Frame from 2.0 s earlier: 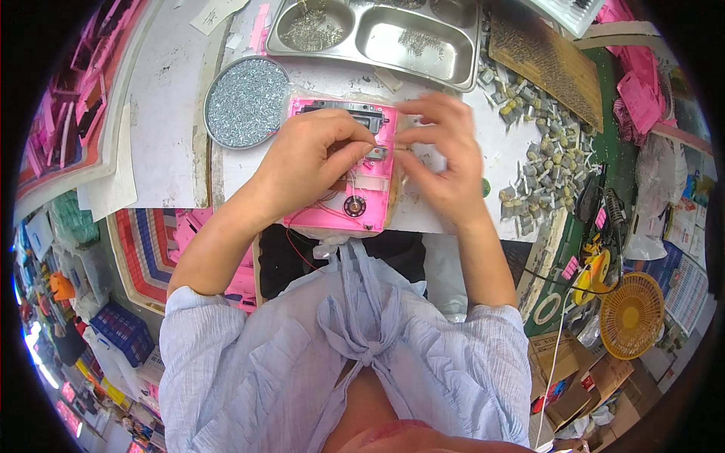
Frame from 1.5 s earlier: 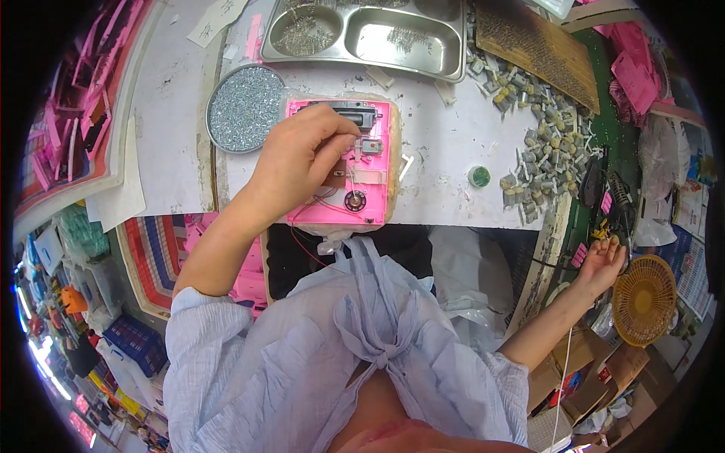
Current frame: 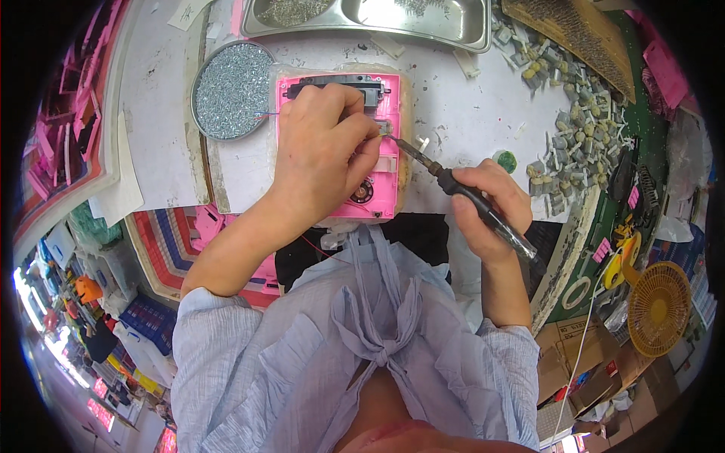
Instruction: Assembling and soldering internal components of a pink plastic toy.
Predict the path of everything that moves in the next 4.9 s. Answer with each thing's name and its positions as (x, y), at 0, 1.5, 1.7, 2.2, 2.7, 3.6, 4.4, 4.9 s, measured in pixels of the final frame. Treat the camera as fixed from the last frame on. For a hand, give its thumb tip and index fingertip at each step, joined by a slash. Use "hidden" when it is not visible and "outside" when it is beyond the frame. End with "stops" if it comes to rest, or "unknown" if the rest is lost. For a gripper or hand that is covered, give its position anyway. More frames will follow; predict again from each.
black soldering iron: (467, 195) (495, 194) (492, 193) (473, 183) (465, 192) (491, 188) (390, 86) (375, 103)
left hand: (372, 142)/(370, 133) (367, 144)/(366, 131) (368, 143)/(366, 130) (376, 134)/(369, 129) (377, 134)/(369, 129) (286, 133)/(273, 104) (340, 120)/(340, 119) (334, 118)/(331, 121)
right hand: (450, 195)/(460, 174) (471, 197)/(485, 171) (467, 196)/(482, 171) (451, 185)/(463, 161) (444, 189)/(449, 173) (473, 187)/(485, 165) (356, 112)/(351, 42) (358, 122)/(346, 66)

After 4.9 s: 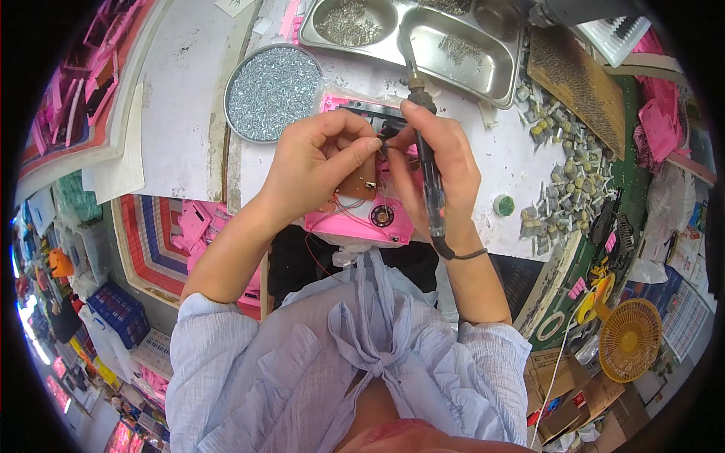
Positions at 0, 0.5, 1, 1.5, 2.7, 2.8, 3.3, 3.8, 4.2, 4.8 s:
black soldering iron: (425, 142) (463, 207) (451, 210) (449, 212) (444, 209) (444, 209) (446, 208) (463, 220) (470, 221) (472, 219)
thin red wire: (377, 138) (369, 145) (366, 145) (363, 145) (358, 147) (359, 147) (359, 146) (358, 145) (360, 143) (362, 141)
left hand: (373, 144)/(368, 146) (369, 149)/(361, 143) (368, 147)/(359, 142) (367, 144)/(361, 140) (371, 144)/(360, 140) (371, 144)/(360, 140) (373, 142)/(361, 140) (370, 142)/(359, 138) (369, 141)/(359, 137) (364, 148)/(359, 130)
right hand: (396, 153)/(410, 103) (447, 208)/(459, 185) (432, 211)/(439, 188) (430, 210)/(435, 193) (428, 203)/(428, 182) (427, 202)/(429, 182) (427, 200)/(428, 185) (446, 218)/(454, 200) (456, 216)/(464, 200) (457, 216)/(465, 198)

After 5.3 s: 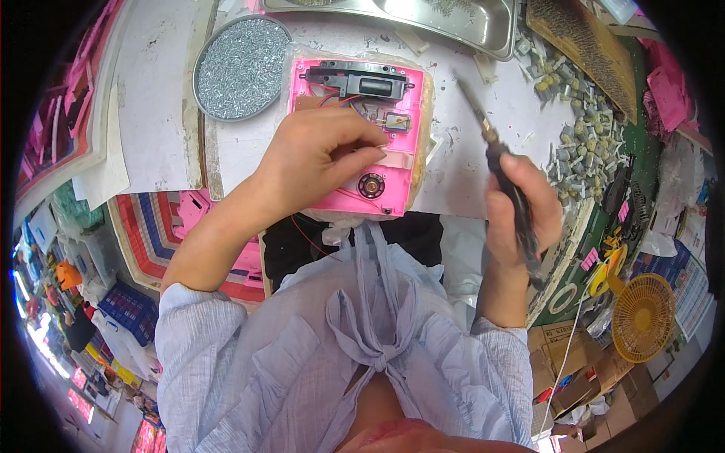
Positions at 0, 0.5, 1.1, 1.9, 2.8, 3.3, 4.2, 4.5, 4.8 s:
black soldering iron: (504, 176) (429, 146) (467, 226) (487, 225) (483, 226) (464, 227) (493, 237) (596, 262) (616, 288)
left hand: (370, 149)/(373, 139) (375, 152)/(378, 140) (363, 171)/(371, 162) (358, 175)/(367, 165) (361, 177)/(373, 165) (362, 180)/(372, 167) (362, 178)/(374, 167) (344, 168)/(363, 150) (330, 162)/(352, 151)
right hand: (477, 185)/(497, 155) (404, 157)/(409, 114) (447, 224)/(447, 207) (470, 224)/(474, 205) (467, 225)/(470, 204) (446, 224)/(446, 207) (481, 238)/(487, 216) (601, 266)/(605, 251) (625, 285)/(628, 279)

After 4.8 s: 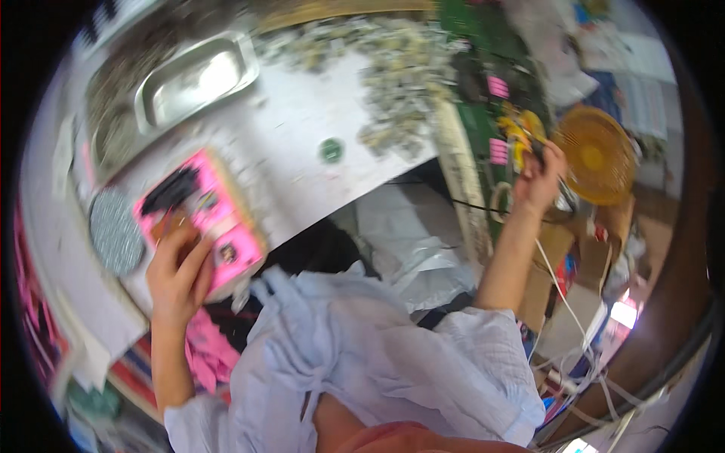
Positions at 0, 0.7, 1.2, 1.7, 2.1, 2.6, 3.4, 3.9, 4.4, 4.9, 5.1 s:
black soldering iron: (542, 159) (516, 95) stops
pink plastic toy cover: outside outside outside outside outside outside outside outside (110, 207) (190, 227) (188, 235)
left hand: (204, 254)/(207, 238) (202, 260)/(200, 236) (200, 234)/(199, 218) (211, 220)/(208, 200) (212, 222)/(205, 202) (198, 218)/(200, 199) (218, 248)/(215, 206) (199, 222)/(197, 191) (108, 229)/(110, 183) (197, 245)/(147, 207) (190, 254)/(143, 218)
right hand: (546, 149)/(545, 142) (496, 109)/(489, 102) (219, 194)/(240, 180) (229, 187)/(243, 179) (228, 192)/(236, 187) (266, 112)/(273, 106) outside outside (195, 148)/(195, 76) (261, 229)/(246, 181) (252, 236)/(228, 194)

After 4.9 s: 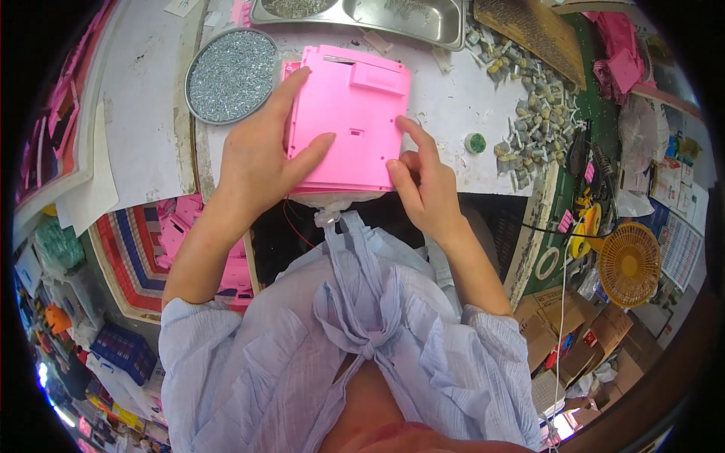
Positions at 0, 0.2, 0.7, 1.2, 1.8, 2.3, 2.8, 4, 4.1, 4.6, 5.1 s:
left hand: (328, 141)/(301, 74) (310, 145)/(285, 81) (295, 166)/(281, 120) (323, 183)/(345, 147) (301, 151)/(304, 123) (226, 83)/(218, 87) (235, 72)/(224, 88) (208, 71)/(202, 75) (210, 71)/(205, 77) (251, 146)/(247, 138) (335, 168)/(330, 160)
right hand: (390, 166)/(403, 119) (377, 167)/(379, 119) (381, 166)/(370, 126) (396, 105)/(396, 108) (307, 36)/(312, 27) (260, 30)/(263, 26) (392, 65)/(390, 58) (236, 36)/(243, 34) (252, 20)/(256, 17) (413, 125)/(410, 112) (377, 135)/(373, 121)

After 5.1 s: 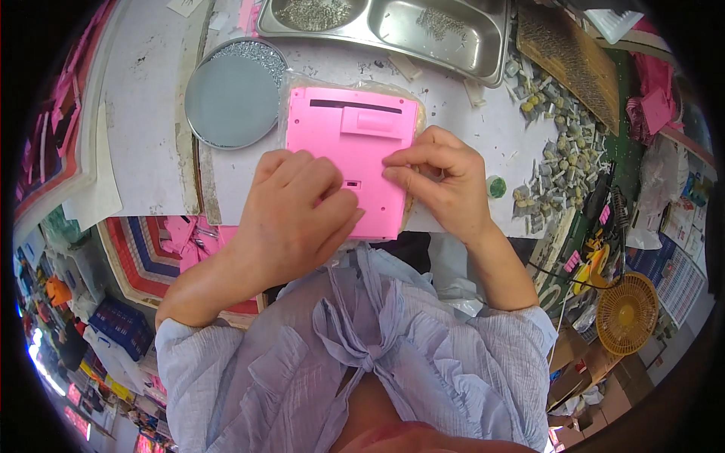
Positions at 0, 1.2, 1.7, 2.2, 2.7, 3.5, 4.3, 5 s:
gray electric screwdriver: hidden outside (427, 30) (559, 125) (569, 179) (566, 330) (557, 319) (516, 329)
left hand: (344, 214)/(339, 209) (214, 97)/(208, 97) (231, 91)/(225, 92) (312, 126)/(299, 112) (293, 152)/(275, 155) (364, 225)/(368, 223) (222, 72)/(216, 70) (337, 196)/(326, 187)

